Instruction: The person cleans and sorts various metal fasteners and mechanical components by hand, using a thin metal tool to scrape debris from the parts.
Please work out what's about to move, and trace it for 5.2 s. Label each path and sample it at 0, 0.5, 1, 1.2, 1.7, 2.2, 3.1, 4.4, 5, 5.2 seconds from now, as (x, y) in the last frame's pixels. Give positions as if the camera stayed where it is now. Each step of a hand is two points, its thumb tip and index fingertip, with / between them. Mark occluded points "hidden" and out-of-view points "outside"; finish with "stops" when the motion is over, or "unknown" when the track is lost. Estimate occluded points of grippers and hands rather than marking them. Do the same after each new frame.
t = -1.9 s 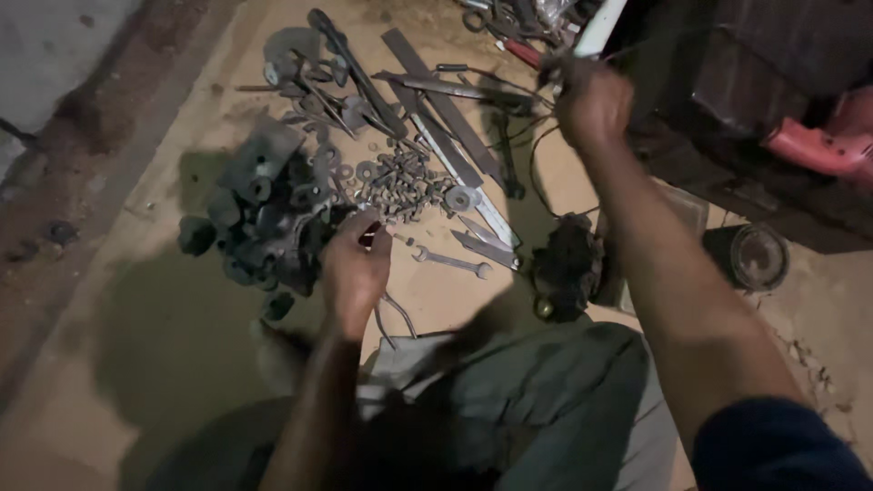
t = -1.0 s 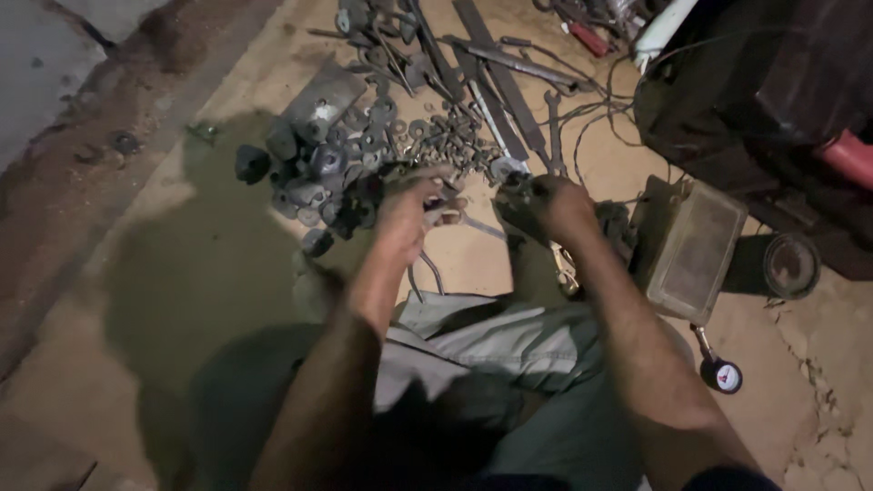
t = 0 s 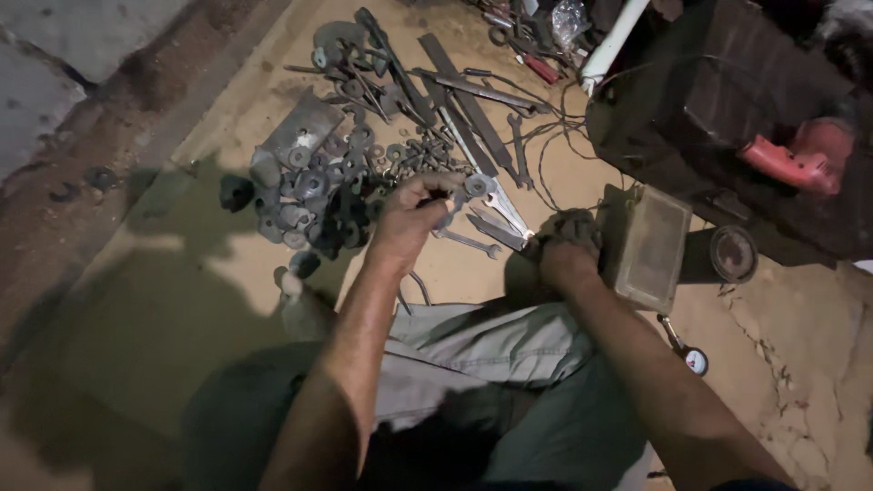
large metal scissors: (527, 247) (532, 251) (512, 186) (471, 190) (459, 212) (445, 219) (441, 229) (430, 230) (461, 226) (444, 231)
dark rubber washer: (454, 199) (463, 192) (431, 172) (413, 178) (403, 196) (416, 198) (413, 209) (409, 211) (424, 215) (415, 213)
left hand: (452, 205)/(455, 189) (458, 196)/(456, 178) (422, 174)/(425, 164) (399, 177)/(398, 166) (394, 193)/(395, 189) (408, 194)/(410, 192) (409, 206)/(409, 206) (407, 196)/(407, 213) (419, 212)/(419, 224) (412, 210)/(409, 221)
right hand: (539, 249)/(554, 229) (541, 277)/(548, 272) (479, 238)/(488, 220) (452, 240)/(458, 241) (430, 267)/(405, 275) (433, 270)/(430, 278) (425, 280)/(418, 280) (426, 283)/(432, 289) (440, 277)/(411, 261) (432, 286)/(418, 279)

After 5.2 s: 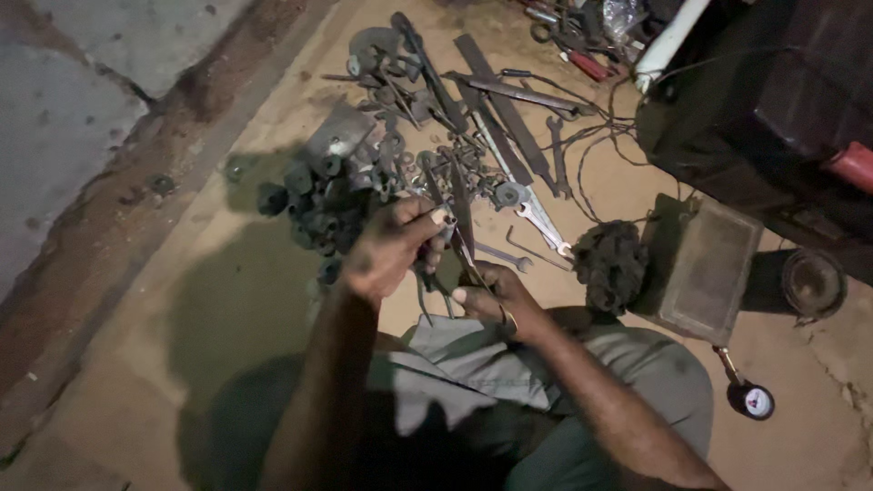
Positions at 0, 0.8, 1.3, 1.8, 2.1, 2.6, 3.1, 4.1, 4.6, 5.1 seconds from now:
left hand: (442, 217)/(439, 229) (449, 216)/(448, 225) (436, 219)/(429, 234) (437, 208)/(441, 211) (442, 221)/(433, 226) (433, 211)/(421, 221) (442, 212)/(438, 220) (440, 225)/(436, 237) (439, 206)/(433, 212) (447, 220)/(443, 204)
right hand: (461, 295)/(449, 287) (459, 283)/(440, 274) (455, 292)/(455, 289) (447, 286)/(453, 290) (452, 289)/(439, 262) (455, 293)/(458, 295) (451, 283)/(450, 276) (456, 301)/(455, 295) (452, 290)/(463, 297) (444, 280)/(451, 287)

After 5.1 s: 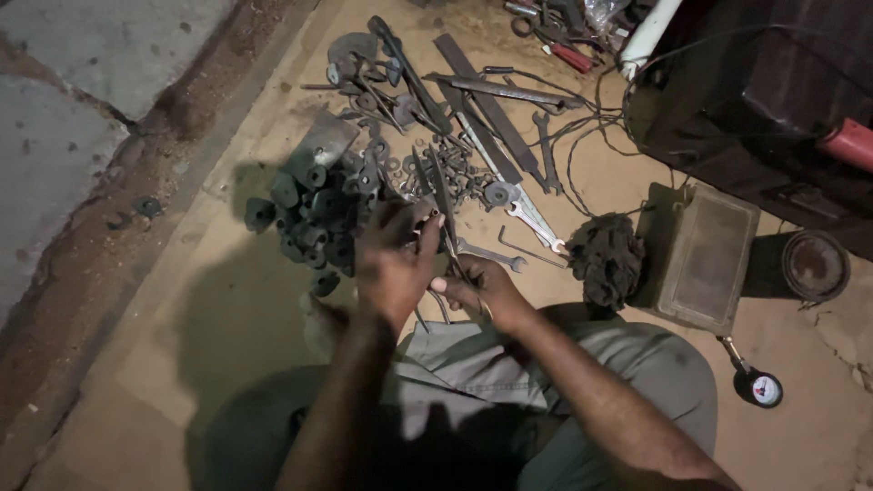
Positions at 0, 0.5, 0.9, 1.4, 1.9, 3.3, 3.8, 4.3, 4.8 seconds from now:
large metal scissors: (450, 239) (455, 246) (450, 242) (447, 247) (450, 245) (349, 249) (538, 209) (537, 202) (505, 214)
dark rubber washer: (432, 215) (439, 218) (427, 217) (424, 219) (421, 218) hidden (257, 181) stops
left hand: (435, 224)/(429, 209) (435, 232)/(437, 212) (427, 224)/(427, 208) (430, 229)/(423, 213) (429, 228)/(413, 189) (290, 229)/(282, 219) (410, 243)/(396, 244) (417, 248)/(417, 231) (436, 237)/(443, 229)
right hand: (438, 284)/(446, 291) (446, 286)/(445, 283) (447, 288)/(451, 289) (441, 290)/(437, 283) (448, 290)/(453, 291) (368, 301)/(373, 303) (529, 237)/(540, 247) (516, 229)/(538, 236) (512, 248)/(521, 239)

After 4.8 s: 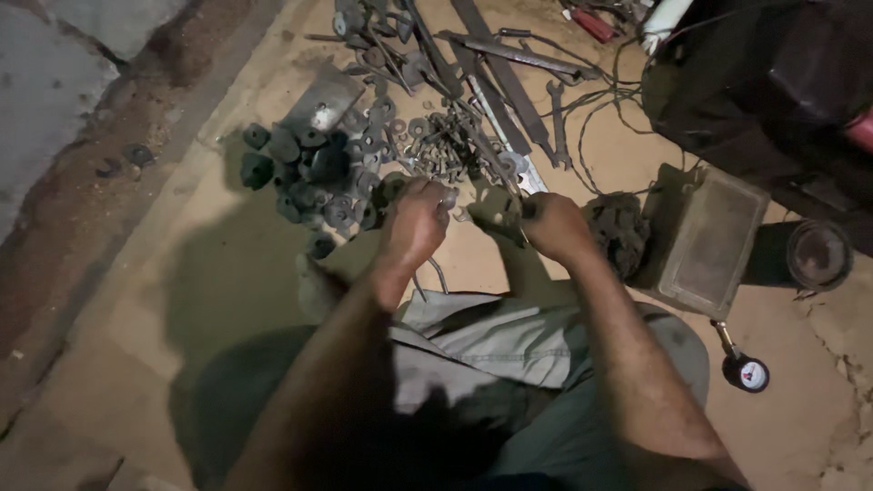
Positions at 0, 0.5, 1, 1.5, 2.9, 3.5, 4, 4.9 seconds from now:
large metal scissors: (510, 188) (505, 176) (467, 197) (472, 199) (463, 203) (472, 210) (465, 203) (457, 211)
dark rubber washer: (445, 198) (457, 182) (430, 153) (448, 163) (443, 169) (455, 183) (444, 174) (430, 190)
left hand: (439, 207)/(446, 199) (446, 183)/(444, 177) (440, 171)/(421, 136) (438, 169)/(445, 158) (429, 175)/(440, 171) (450, 184)/(456, 187) (432, 176)/(442, 175) (428, 179)/(426, 187)
right hand: (514, 223)/(524, 215) (495, 209)/(512, 219) (471, 234)/(461, 243) (471, 233)/(461, 249) (454, 250)/(464, 239) (479, 250)/(452, 222) (460, 255)/(457, 245) (454, 262)/(452, 242)

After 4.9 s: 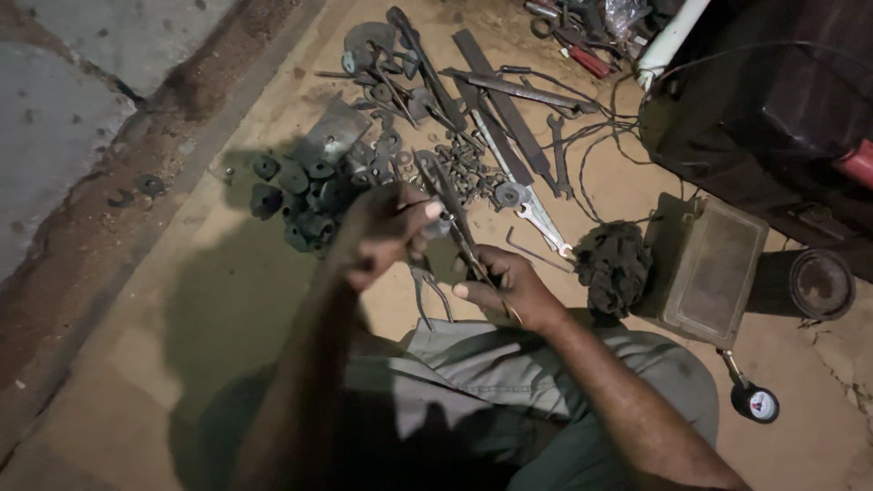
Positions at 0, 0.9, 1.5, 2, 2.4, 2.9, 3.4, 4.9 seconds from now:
dark rubber washer: (436, 222) (433, 227) (449, 224) (430, 217) (448, 203) (438, 222) (444, 232) (446, 222)
left hand: (433, 209)/(431, 217) (427, 216)/(425, 223) (443, 221)/(439, 225) (423, 207)/(420, 214) (447, 209)/(444, 217) (437, 213)/(429, 229) (443, 225)/(430, 240) (444, 224)/(439, 209)
right hand: (458, 291)/(456, 270) (458, 295)/(452, 277) (461, 295)/(447, 251) (452, 294)/(449, 271) (461, 283)/(453, 256) (456, 294)/(457, 279) (462, 299)/(448, 269) (451, 281)/(449, 266)

